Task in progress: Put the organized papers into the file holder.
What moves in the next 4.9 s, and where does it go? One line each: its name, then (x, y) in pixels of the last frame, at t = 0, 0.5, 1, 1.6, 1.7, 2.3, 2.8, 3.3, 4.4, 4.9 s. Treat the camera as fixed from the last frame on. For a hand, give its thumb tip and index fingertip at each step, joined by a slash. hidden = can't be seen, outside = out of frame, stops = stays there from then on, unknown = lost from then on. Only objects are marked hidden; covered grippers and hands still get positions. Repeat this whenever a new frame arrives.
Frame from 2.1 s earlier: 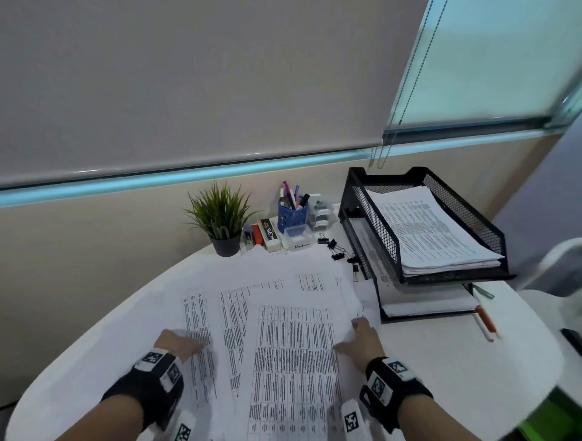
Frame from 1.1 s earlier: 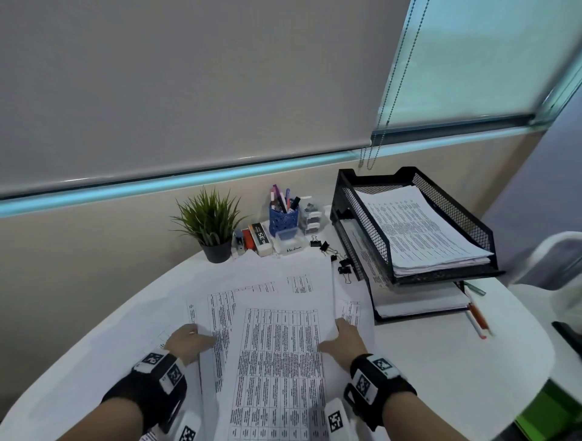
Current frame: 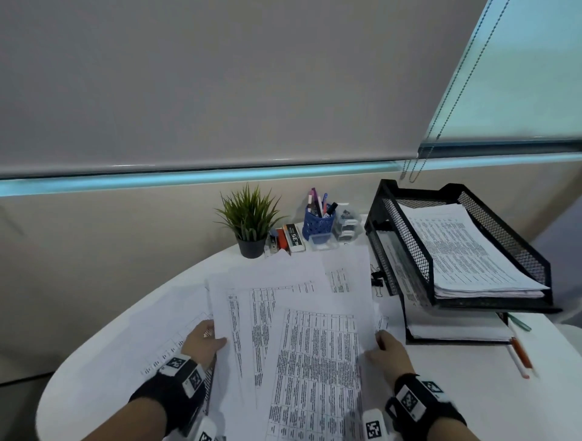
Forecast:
stack of printed papers: (296, 355) (287, 351) (280, 346) (270, 346) (268, 349) (259, 356) (285, 356) (287, 341) (289, 249) (296, 247)
printed paper sheet: (387, 318) (387, 318) (387, 318) (369, 316) (370, 309) (339, 297) (308, 357) (293, 344) hidden hidden
left hand: (222, 345)/(221, 333) (235, 341)/(231, 334) (241, 358)/(233, 344) (230, 349)/(209, 339) (230, 349)/(214, 339) (230, 353)/(220, 346) (236, 330)/(218, 325) (257, 350)/(239, 338) (244, 270)/(240, 249) (256, 259)/(243, 241)
right hand: (375, 357)/(379, 351) (344, 355)/(342, 351) (334, 342)/(329, 340) (392, 317)/(380, 292) (403, 297)/(390, 270) (397, 269)/(378, 241) (344, 342)/(375, 318) (328, 346)/(346, 322) (339, 276)/(337, 257) (360, 252)/(358, 232)

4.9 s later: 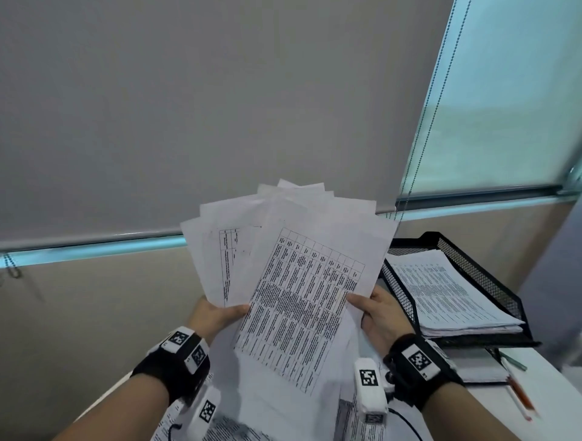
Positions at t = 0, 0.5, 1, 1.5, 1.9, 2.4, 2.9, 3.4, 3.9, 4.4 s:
stack of printed papers: (291, 296) (292, 299) (293, 310) (295, 321) stops
left hand: (257, 307)/(245, 293) (255, 308)/(247, 290) (251, 310)/(247, 286) (270, 306)/(259, 289) (277, 301)/(263, 290) (273, 302)/(264, 289) (271, 302)/(264, 290) (275, 302)/(267, 289) (273, 302)/(268, 290) (274, 297)/(268, 286)
right hand: (345, 297)/(343, 279) (325, 303)/(335, 290) (330, 295)/(338, 279) (317, 294)/(330, 270) (315, 285)/(331, 268) (335, 246)/(332, 255) (337, 247)/(337, 263) (338, 244)/(341, 261) (332, 246)/(329, 255) (331, 244)/(326, 252)

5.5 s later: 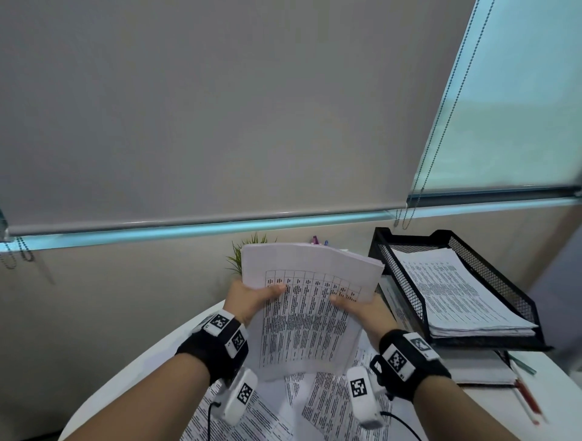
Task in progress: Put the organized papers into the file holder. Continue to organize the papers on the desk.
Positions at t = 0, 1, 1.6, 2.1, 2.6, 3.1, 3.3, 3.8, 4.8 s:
stack of printed papers: (306, 312) (301, 311) (299, 312) (302, 311) (324, 344) (372, 373) (411, 381) (452, 380) (446, 370)
left hand: (285, 288)/(275, 278) (290, 313)/(273, 302) (283, 320)/(270, 307) (277, 342)/(268, 342) (297, 354)/(295, 347) (352, 373)/(350, 368) (400, 384)/(389, 368) (436, 406)/(438, 374) (423, 361)/(415, 358)
right hand: (327, 299)/(336, 284) (349, 343)/(330, 311) (330, 324)/(330, 311) (323, 327)/(323, 317) (358, 349)/(362, 334) (431, 420)/(419, 404) (480, 420)/(466, 399) (514, 383)/(501, 360) (501, 374)/(510, 369)

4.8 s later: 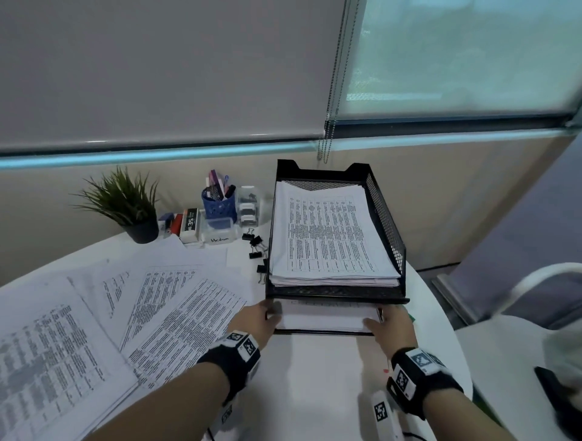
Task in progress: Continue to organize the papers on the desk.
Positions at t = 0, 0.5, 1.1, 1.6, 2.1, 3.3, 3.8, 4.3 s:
loose pile of printed papers: (159, 323) (159, 323) (207, 337) (207, 337) (207, 338) (194, 331) (216, 332) (229, 334)
left hand: (278, 308)/(278, 304) (204, 331)/(208, 315) (87, 367)/(80, 326) (87, 369)/(100, 322) (91, 353)/(93, 314) (78, 339)/(85, 307) (27, 351)/(22, 310) (7, 353)/(1, 316)
right hand: (366, 322)/(372, 318) (275, 346)/(280, 351) (203, 367)/(265, 348) (224, 358)/(252, 341) (220, 349)/(220, 356) (155, 345)/(170, 340) (196, 333)/(214, 319) (207, 354)/(210, 351)

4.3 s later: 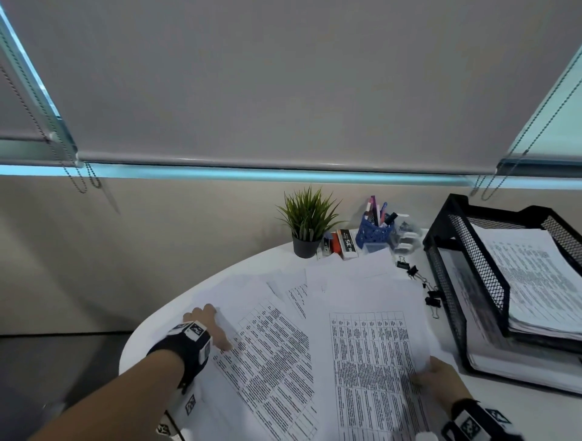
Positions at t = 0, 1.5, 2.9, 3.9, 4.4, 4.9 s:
loose pile of printed papers: (368, 359) (359, 337) (356, 356) (368, 359) (362, 359) (360, 361)
printed paper sheet: hidden (215, 376) (244, 372) (247, 373) (245, 369) (235, 355)
left hand: (229, 347)/(211, 311) (243, 294)/(245, 283) (191, 347)/(181, 318) (182, 342)/(184, 319) (188, 335)/(184, 320) (193, 351)/(197, 341)
right hand: (412, 385)/(417, 383) (407, 360)/(403, 356) (413, 386)/(420, 385) (431, 388)/(432, 384) (423, 398)/(424, 387) (420, 398)/(420, 389)

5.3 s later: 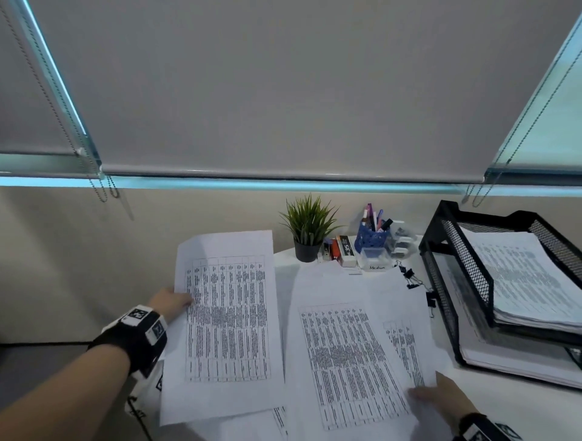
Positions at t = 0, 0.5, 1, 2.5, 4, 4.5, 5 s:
loose pile of printed papers: (356, 362) (359, 362) (336, 356) (306, 348) (322, 356) (331, 349) (332, 350)
printed paper sheet: (227, 323) (241, 308) (326, 362) (308, 352) (326, 359) hidden hidden
few printed paper sheets: hidden hidden hidden (399, 339) (411, 298) (345, 346) (341, 348)
left hand: (192, 301)/(185, 298) (204, 291)/(201, 288) (265, 334)/(257, 327) (265, 345)/(250, 351) (289, 347)/(265, 344) (299, 343)/(269, 341) (294, 351)/(276, 342)
right hand: (413, 396)/(414, 388) (419, 391)/(422, 384) (414, 391)/(420, 374) (387, 354)/(387, 362) (476, 338)/(468, 332) (400, 396)/(415, 408) (390, 363)/(409, 344)

